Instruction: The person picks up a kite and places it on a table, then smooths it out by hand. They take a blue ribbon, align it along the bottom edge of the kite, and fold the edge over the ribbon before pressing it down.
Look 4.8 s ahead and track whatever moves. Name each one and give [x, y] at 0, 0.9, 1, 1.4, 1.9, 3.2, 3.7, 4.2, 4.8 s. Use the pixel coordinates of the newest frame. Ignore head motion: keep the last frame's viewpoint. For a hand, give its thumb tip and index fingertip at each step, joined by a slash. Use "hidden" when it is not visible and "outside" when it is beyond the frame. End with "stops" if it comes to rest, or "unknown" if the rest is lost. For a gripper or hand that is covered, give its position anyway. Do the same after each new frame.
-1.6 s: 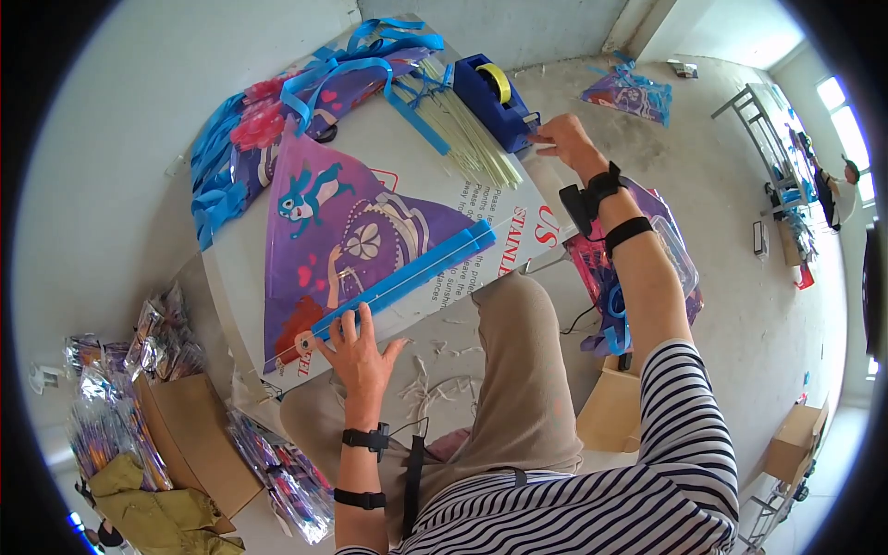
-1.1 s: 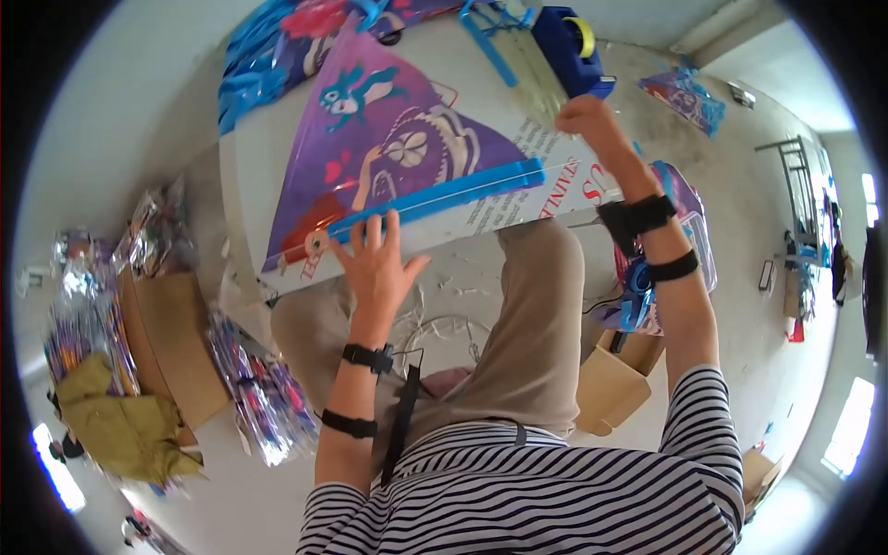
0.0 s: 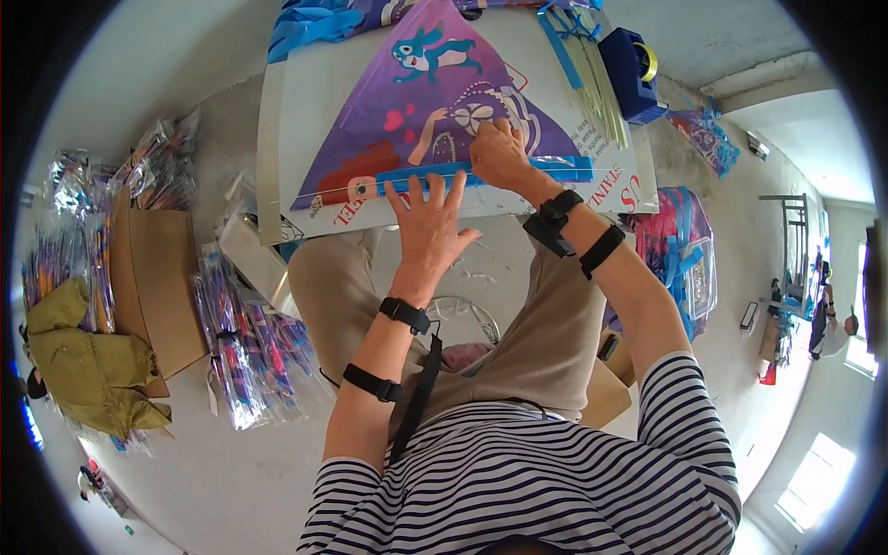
left hand: [472, 230]/[457, 173] [473, 230]/[465, 178] [472, 230]/[464, 178] [468, 232]/[463, 179] [469, 229]/[466, 179] [438, 186]/[437, 188] [436, 181]/[437, 187] [438, 179]/[437, 185] [432, 172]/[436, 174]
right hand: [479, 161]/[477, 160] [501, 167]/[502, 157] [499, 181]/[495, 168] [480, 200]/[476, 174] [492, 193]/[484, 175] [488, 186]/[487, 183] [490, 183]/[491, 188] [490, 182]/[491, 183] [492, 171]/[488, 173]

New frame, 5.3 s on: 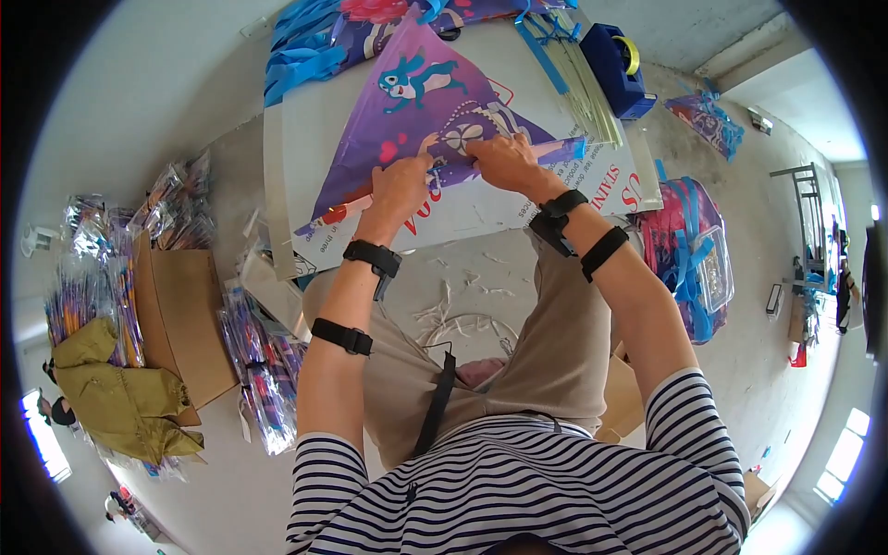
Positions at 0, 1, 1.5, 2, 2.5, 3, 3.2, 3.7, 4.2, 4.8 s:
left hand: [417, 178]/[426, 167] [423, 169]/[430, 147] [463, 202]/[454, 163] [465, 204]/[454, 159] [465, 204]/[453, 161] [442, 216]/[427, 168] [394, 224]/[375, 180] [434, 223]/[415, 171] [440, 203]/[427, 163] [378, 177]/[377, 176]
right hand: [484, 161]/[475, 162] [476, 159]/[475, 148] [475, 160]/[477, 144] [503, 176]/[518, 132] [532, 172]/[549, 132] [474, 195]/[481, 151] stops

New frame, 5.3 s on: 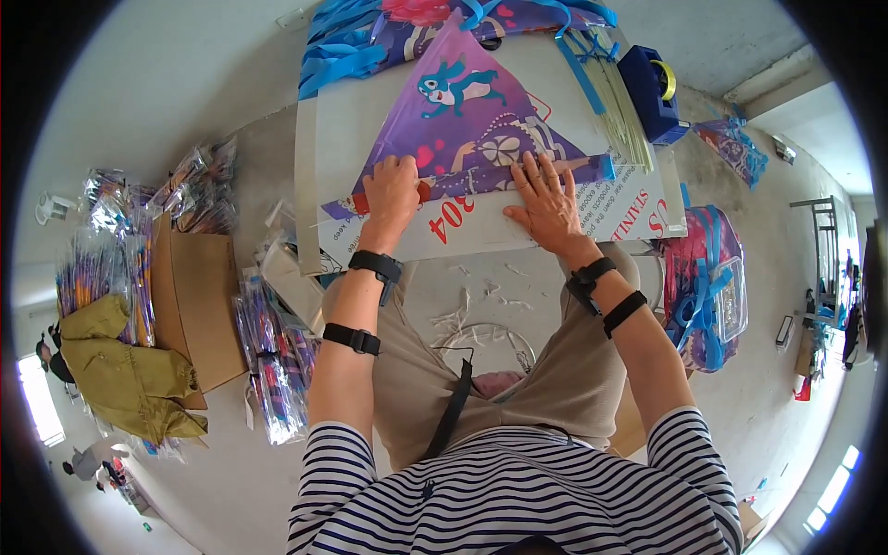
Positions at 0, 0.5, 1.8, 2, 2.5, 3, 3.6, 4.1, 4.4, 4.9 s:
purple cartoon kite: [465, 133] [460, 135] [439, 141] [456, 151] [485, 145] [491, 145] stops
long blue ribbon: [506, 7] [506, 7] [506, 7] [507, 16] [585, 108] [590, 119] stops
left hand: [413, 178]/[411, 173] [478, 233]/[461, 180] [486, 227]/[454, 177] [487, 229]/[455, 179] [488, 233]/[457, 188] [489, 230]/[457, 193] [488, 230]/[457, 194] [482, 230]/[455, 184] stops

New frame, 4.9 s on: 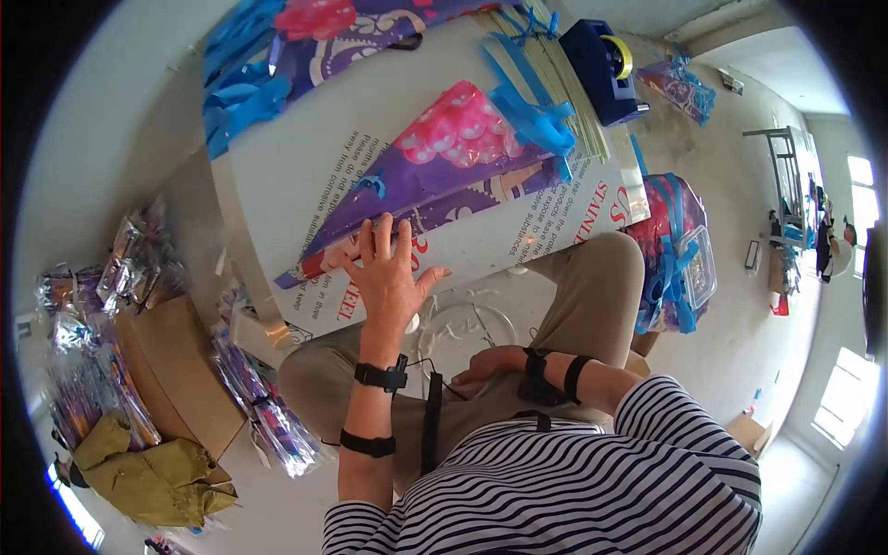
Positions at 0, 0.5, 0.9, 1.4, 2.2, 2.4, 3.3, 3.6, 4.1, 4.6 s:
long blue ribbon: [536, 114] [536, 114] [536, 114] [536, 114] [536, 114] [536, 114] [535, 112] [536, 98] [488, 49] [426, 155]
left hand: [442, 272]/[404, 226] [436, 270]/[402, 229] [434, 270]/[403, 230] [366, 280]/[311, 255] [449, 184]/[427, 142] [452, 203]/[444, 173] [458, 238]/[430, 205] stops
right hand: [452, 384]/[479, 381] [463, 275]/[463, 245] [425, 252]/[420, 206] [425, 251]/[421, 204] [425, 254]/[424, 203] [427, 251]/[424, 205] [520, 174]/[527, 154] [569, 123]/[573, 116] [439, 117]/[449, 94] [521, 150]/[534, 126]

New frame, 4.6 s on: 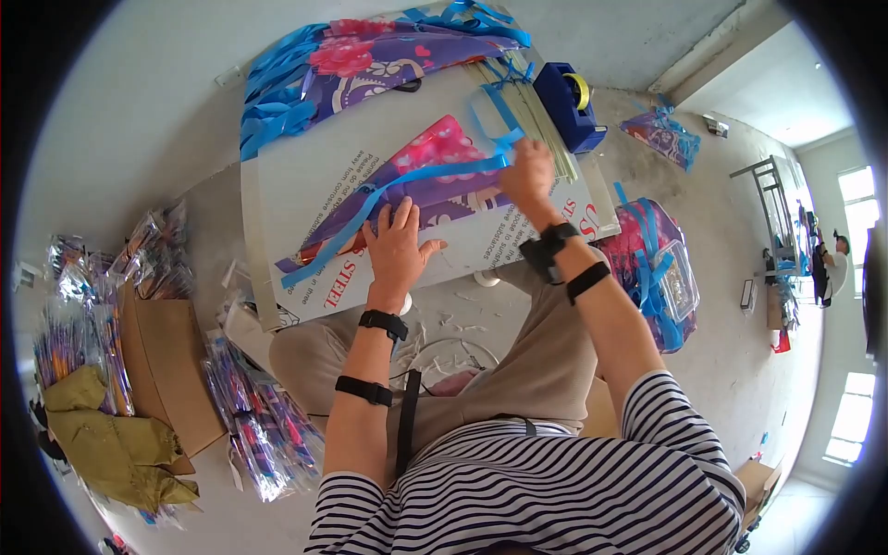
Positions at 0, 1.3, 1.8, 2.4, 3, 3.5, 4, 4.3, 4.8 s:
long blue ribbon: [416, 175] [365, 172] [403, 178] [404, 184] [399, 189] [400, 189] [398, 188] stops
right hand: [493, 166]/[503, 146] [303, 220]/[289, 193] [504, 166]/[519, 143] [491, 157]/[494, 148] [481, 173]/[480, 171] [471, 187]/[469, 183] [471, 172]/[466, 163] [495, 154]/[488, 140] [492, 159]/[485, 147]

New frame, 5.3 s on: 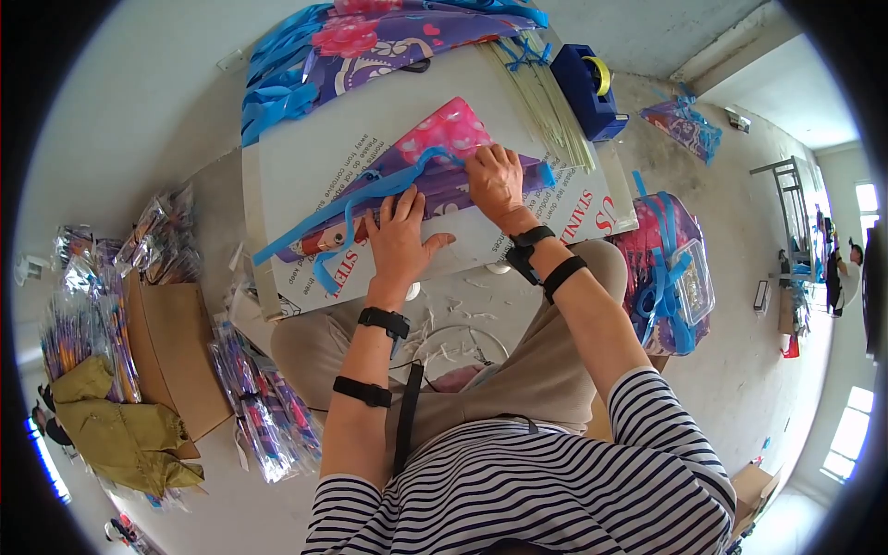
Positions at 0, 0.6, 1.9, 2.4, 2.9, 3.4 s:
left hand: [451, 239]/[419, 197] [448, 239]/[420, 196] [405, 182]/[392, 182] [400, 176]/[388, 186] [399, 179]/[389, 185] [383, 187]/[372, 191]
right hand: [473, 171]/[473, 169] [447, 197]/[464, 158] stops

